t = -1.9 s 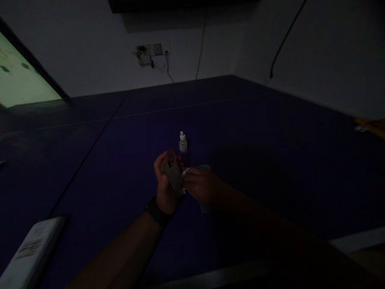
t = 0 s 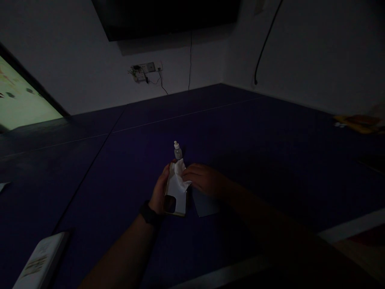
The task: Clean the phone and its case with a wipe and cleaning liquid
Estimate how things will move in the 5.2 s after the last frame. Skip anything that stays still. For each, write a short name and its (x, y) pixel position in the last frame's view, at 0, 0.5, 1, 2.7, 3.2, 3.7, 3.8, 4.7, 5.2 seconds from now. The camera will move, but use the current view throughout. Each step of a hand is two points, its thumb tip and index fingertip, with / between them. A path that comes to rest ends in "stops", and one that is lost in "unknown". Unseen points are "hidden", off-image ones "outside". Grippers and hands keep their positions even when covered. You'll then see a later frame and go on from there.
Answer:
patterned phone case: (175, 190) (178, 193) (177, 191) hidden hidden (173, 187) (173, 187) (166, 181) (166, 179)
white wipe: (182, 174) (183, 176) (189, 164) (182, 195) (183, 188) (179, 195) (181, 201) (177, 206) (178, 199)
left hand: (167, 167)/(175, 162) (174, 172)/(175, 161) (172, 169)/(175, 161) unknown
right hand: (188, 180)/(182, 183) (180, 181)/(181, 174) (196, 164)/(188, 163) (184, 196)/(181, 201) (184, 192)/(181, 197) (182, 201)/(181, 206) (183, 201)/(181, 208) (178, 206)/(174, 211) (180, 198)/(173, 205)

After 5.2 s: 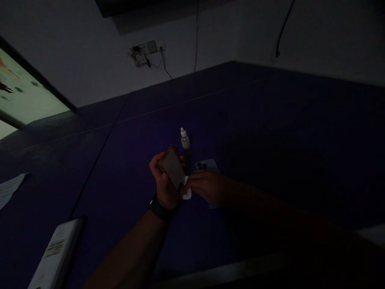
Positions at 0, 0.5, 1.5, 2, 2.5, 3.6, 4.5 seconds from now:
patterned phone case: (173, 170) (174, 172) (192, 173) (183, 177) (189, 186) stops
white wipe: (187, 189) (188, 195) (199, 158) (191, 168) (200, 154) (188, 174) (184, 167)
left hand: (167, 172)/(162, 156) (165, 170)/(162, 155) (175, 157)/(183, 153) (162, 154)/(187, 152) (173, 160)/(187, 151) (174, 159)/(189, 156) (175, 159)/(190, 155)
right hand: (189, 189)/(182, 196) (191, 194)/(185, 199) (202, 158)/(197, 156) (195, 167)/(188, 165) (205, 155)/(199, 151) (192, 177)/(183, 177) (193, 174)/(181, 173)

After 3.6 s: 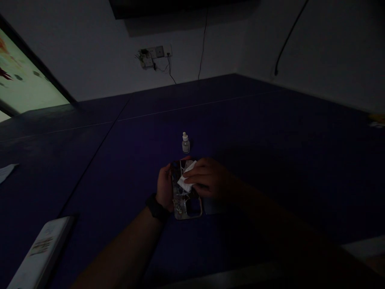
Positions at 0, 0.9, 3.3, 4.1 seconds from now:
white wipe: (186, 178) (183, 171) (181, 172) (178, 189)
right hand: (191, 181)/(181, 181) (192, 179)/(180, 177) (188, 184)/(176, 183) (186, 197)/(176, 200)

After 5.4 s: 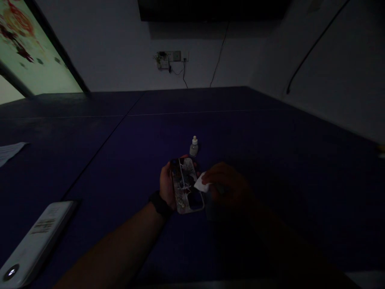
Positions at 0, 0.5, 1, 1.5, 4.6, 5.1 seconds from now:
patterned phone case: (186, 185) (182, 183) (189, 189) (189, 191) (189, 194) (197, 181)
white wipe: (202, 183) (192, 192) (198, 177) (192, 189) (187, 200) (178, 196)
left hand: (173, 160)/(188, 156) (169, 160)/(182, 154) (175, 160)/(190, 158) (178, 161)/(193, 159) (188, 164)/(192, 180) unknown
right hand: (207, 189)/(201, 191) (197, 194)/(191, 195) (202, 181)/(195, 179) (198, 194)/(190, 195) (193, 212)/(182, 211) (184, 211)/(174, 201)

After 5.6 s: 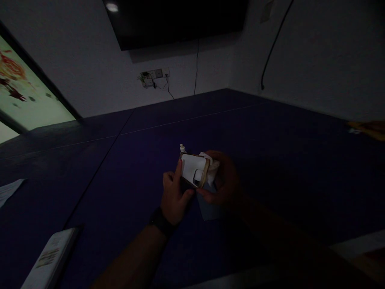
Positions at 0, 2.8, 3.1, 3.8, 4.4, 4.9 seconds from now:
patterned phone case: (194, 172) hidden (185, 187) (185, 188) (181, 185) (195, 175)
white wipe: (210, 167) (187, 175) (183, 196) (183, 182) (179, 188) (203, 160)
right hand: (199, 189)/(208, 157) (195, 186)/(181, 178) (191, 207)/(177, 205) (192, 193)/(178, 189) (187, 208)/(173, 189) (193, 194)/(198, 159)

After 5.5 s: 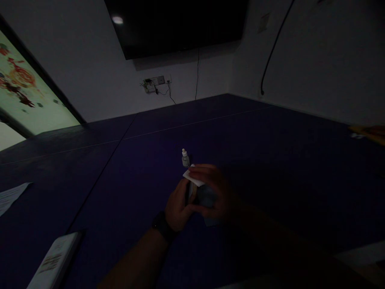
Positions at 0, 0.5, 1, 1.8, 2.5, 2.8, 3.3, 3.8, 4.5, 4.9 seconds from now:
patterned phone case: (192, 191) (190, 190) (187, 190) (194, 196) (177, 185) (182, 187) (186, 190) (188, 191) stops
white wipe: (193, 177) (188, 190) (203, 173) (193, 177) (210, 200) (208, 191) (206, 170) (185, 186) (187, 197) (187, 195)
right hand: (192, 208)/(190, 177) (200, 198)/(184, 187) (208, 180)/(196, 166) (200, 177)/(196, 178) (199, 187)/(198, 191) (200, 181)/(200, 185) (205, 163)/(203, 166) (189, 192)/(180, 191) (194, 198)/(182, 198) (193, 200)/(181, 198)

